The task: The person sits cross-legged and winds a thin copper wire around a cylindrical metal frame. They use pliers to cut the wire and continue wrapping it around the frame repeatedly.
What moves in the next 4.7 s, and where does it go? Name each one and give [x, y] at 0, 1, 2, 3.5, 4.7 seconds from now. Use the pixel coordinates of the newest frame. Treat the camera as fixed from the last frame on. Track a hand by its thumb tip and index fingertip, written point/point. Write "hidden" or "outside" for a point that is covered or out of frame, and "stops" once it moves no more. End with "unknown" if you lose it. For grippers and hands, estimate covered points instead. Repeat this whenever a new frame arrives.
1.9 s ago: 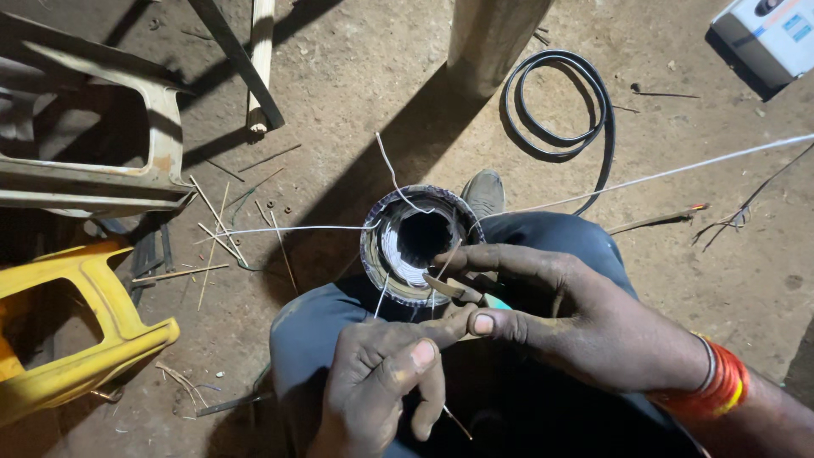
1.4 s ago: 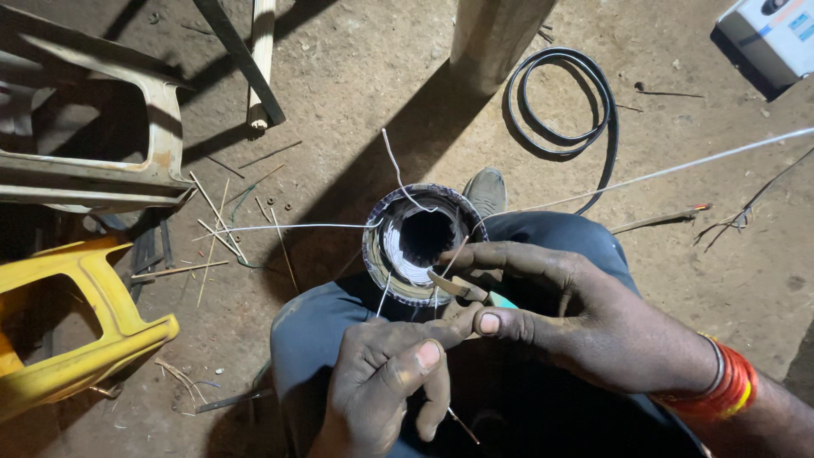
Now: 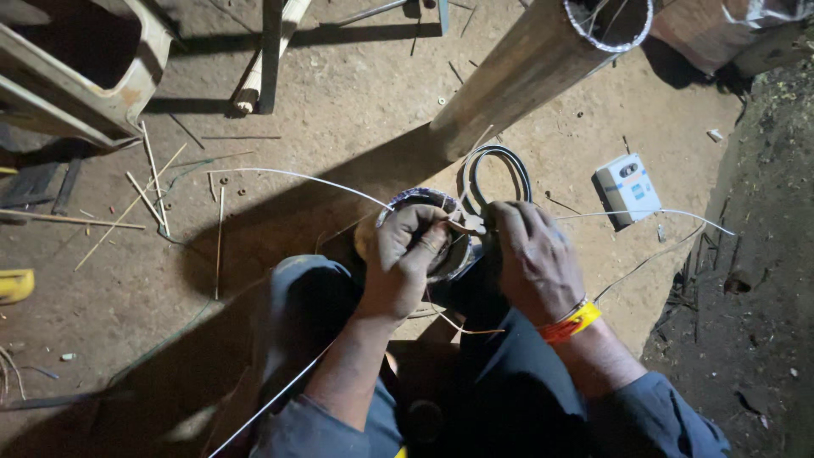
green-handled cutting pliers: [476, 225] [458, 223] [464, 229] [579, 157] [516, 241]
short bent copper-tipped white wire: [455, 214] [444, 215] [444, 218] [417, 209] [406, 168]
left hand: [441, 223]/[452, 226] [434, 229]/[441, 231] [455, 235]/[446, 234] [448, 212]/[409, 248] [436, 183]/[420, 155]
right hand: [496, 238]/[490, 206] [477, 226]/[473, 198] [481, 261]/[468, 220] [548, 169]/[557, 152] [504, 260]/[513, 253]

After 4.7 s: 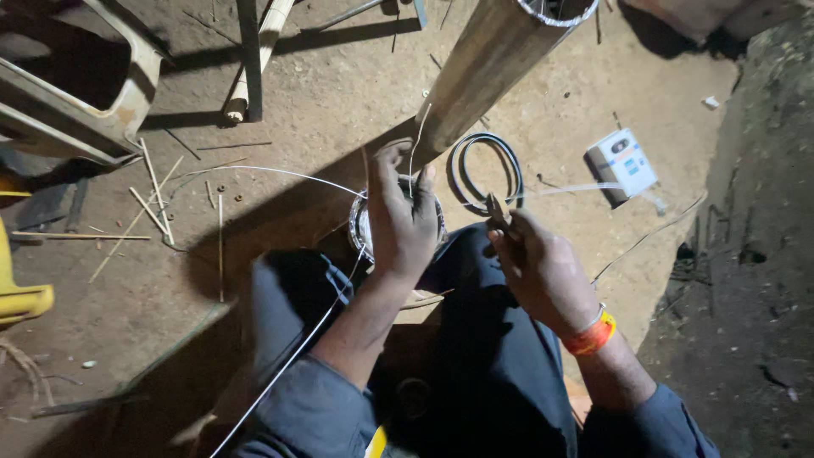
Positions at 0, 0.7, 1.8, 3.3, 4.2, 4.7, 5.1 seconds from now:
green-handled cutting pliers: [501, 219] [483, 184] [489, 209] [490, 217] [479, 192] [487, 215] [487, 219]
thin copper-tipped white wire: hidden [456, 170] [477, 196] [473, 194] [466, 195] [469, 190] [478, 198]
left hand: [423, 171]/[408, 147] [452, 170]/[454, 168] [481, 204]/[464, 216] [482, 205]/[459, 230] [482, 189]/[445, 225] [458, 204]/[453, 214] [463, 214]/[457, 217]
right hand: [491, 236]/[500, 231] [481, 202]/[485, 175] [492, 222]/[489, 196] [493, 240]/[488, 207] [483, 209]/[486, 186] [489, 227]/[494, 215] [488, 238]/[498, 228]

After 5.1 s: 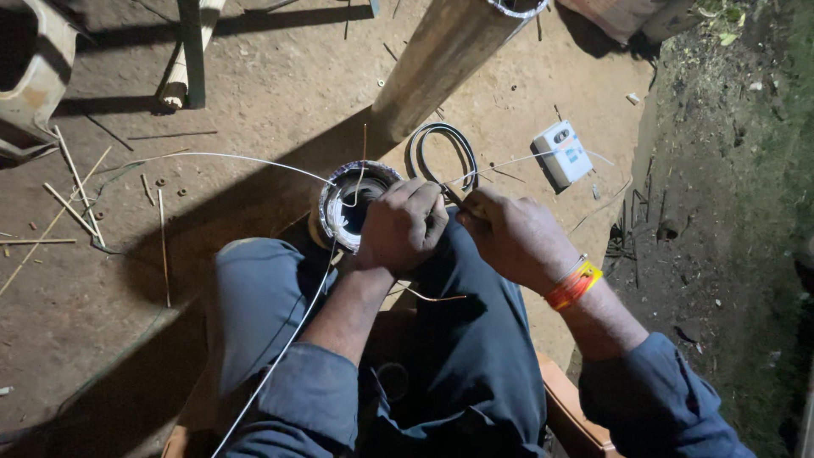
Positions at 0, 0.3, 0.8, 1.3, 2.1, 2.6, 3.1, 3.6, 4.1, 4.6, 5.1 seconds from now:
green-handled cutting pliers: [460, 202] [465, 200] [452, 196] [455, 200] [487, 221] [502, 185] [494, 182] [489, 188] [506, 193] [502, 214] [508, 207]
thin copper-tipped white wire: [452, 182] [456, 183] [445, 176] [445, 184] [450, 199] [446, 195] [436, 193] [429, 204] [426, 195] stops
left hand: [438, 198]/[432, 201] [441, 195]/[436, 192] [446, 193]/[432, 197] [446, 196]/[426, 212] [447, 207]/[419, 216] [442, 201]/[431, 213] [432, 197]/[435, 213] [419, 203]/[418, 210] [415, 179]/[421, 191] [416, 185]/[410, 182] [412, 180]/[412, 175]
right hand: [462, 219]/[470, 211] [465, 217]/[477, 210] [462, 218]/[466, 200] [470, 226]/[464, 201] [486, 238]/[494, 239] [478, 182]/[477, 199] [455, 191]/[457, 185] [445, 202]/[453, 188] [451, 195]/[473, 182] [445, 203]/[478, 200] [448, 201]/[476, 189]

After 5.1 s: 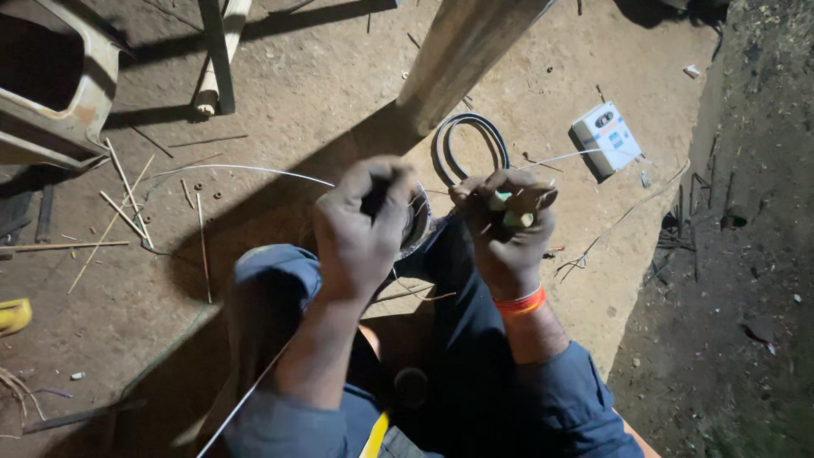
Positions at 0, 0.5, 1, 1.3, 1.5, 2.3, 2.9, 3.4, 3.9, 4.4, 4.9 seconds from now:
green-handled cutting pliers: [523, 204] [515, 200] [497, 211] [504, 200] [570, 228] hidden hidden hidden hidden hidden hidden
thin copper-tipped white wire: [435, 191] [435, 196] [419, 192] [423, 189] [415, 187] [391, 182] [391, 182] [391, 182] [368, 177] [361, 184] [370, 178]
left hand: [413, 179]/[414, 173] [423, 202]/[418, 182] [427, 206]/[426, 189] [435, 203]/[434, 192] [415, 251]/[415, 244] [402, 253]/[403, 245] [300, 217]/[306, 202] [377, 217]/[373, 202] [363, 201]/[360, 191] [357, 208]/[351, 200] [366, 195]/[356, 187]
right hand: [457, 198]/[487, 185] [455, 202]/[480, 188] [432, 197]/[464, 184] [442, 193]/[474, 182] [514, 222]/[527, 210] [424, 410]/[425, 385] outside/[455, 445] [395, 190]/[397, 153] [385, 203]/[370, 172] [372, 191]/[363, 174] [376, 191]/[369, 173]

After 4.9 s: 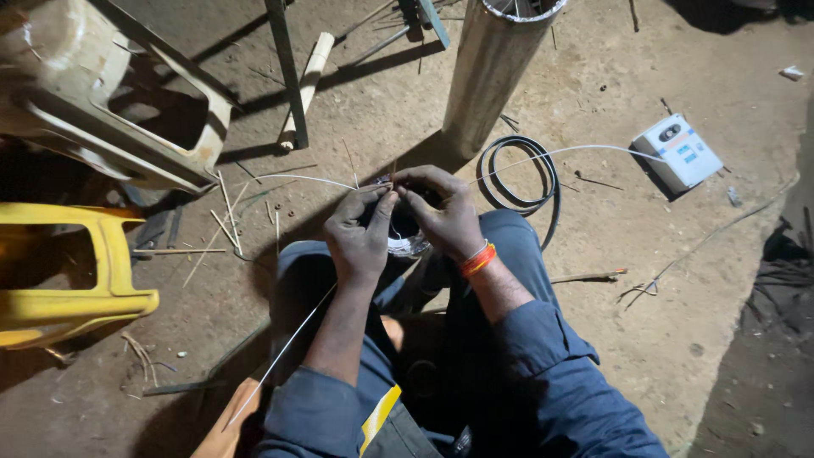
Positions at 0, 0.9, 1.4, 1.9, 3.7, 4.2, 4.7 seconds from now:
thin copper-tipped white wire: [393, 178] [438, 147] [452, 154] [440, 155] hidden [456, 140] [444, 138]
left hand: [393, 194]/[386, 189] [436, 162]/[443, 147] [449, 163]/[449, 155] [451, 166]/[454, 157] unknown
right hand: [403, 192]/[397, 178] [449, 151]/[450, 132] [501, 122]/[501, 112] [454, 154]/[455, 139] outside outside [558, 402]/[542, 366]

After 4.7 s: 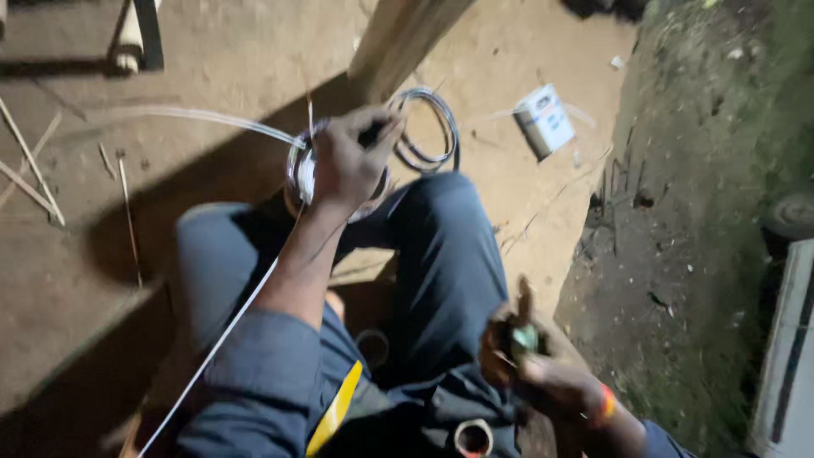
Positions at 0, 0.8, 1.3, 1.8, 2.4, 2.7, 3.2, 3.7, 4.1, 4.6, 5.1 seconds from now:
green-handled cutting pliers: [524, 333] [456, 174] [456, 136] [416, 107] [415, 117] [411, 123] [414, 130] [541, 92] [432, 96] [438, 105] [434, 110]
thin copper-tipped white wire: [402, 109] [425, 142] [411, 77] [409, 93] [404, 95] [395, 110] [405, 110] [406, 130] [389, 136] [384, 130] [382, 136]
left hand: [402, 125]/[402, 120] [429, 151]/[433, 134] [396, 103]/[404, 87] [394, 106]/[396, 98] [399, 110]/[393, 112] [407, 117]/[392, 124] [416, 125]/[389, 146] [395, 116]/[366, 142] [386, 140]/[370, 145] [365, 132]/[374, 138] [360, 146]/[372, 150]
right hand: [530, 370]/[497, 335] [458, 192]/[446, 186] [444, 153]/[454, 133] [420, 122]/[423, 97] [421, 129]/[424, 107] [422, 144]/[413, 111] [421, 146]/[420, 132] [528, 87]/[526, 83] [402, 101]/[402, 109] [402, 124]/[403, 113] [395, 134]/[400, 115]

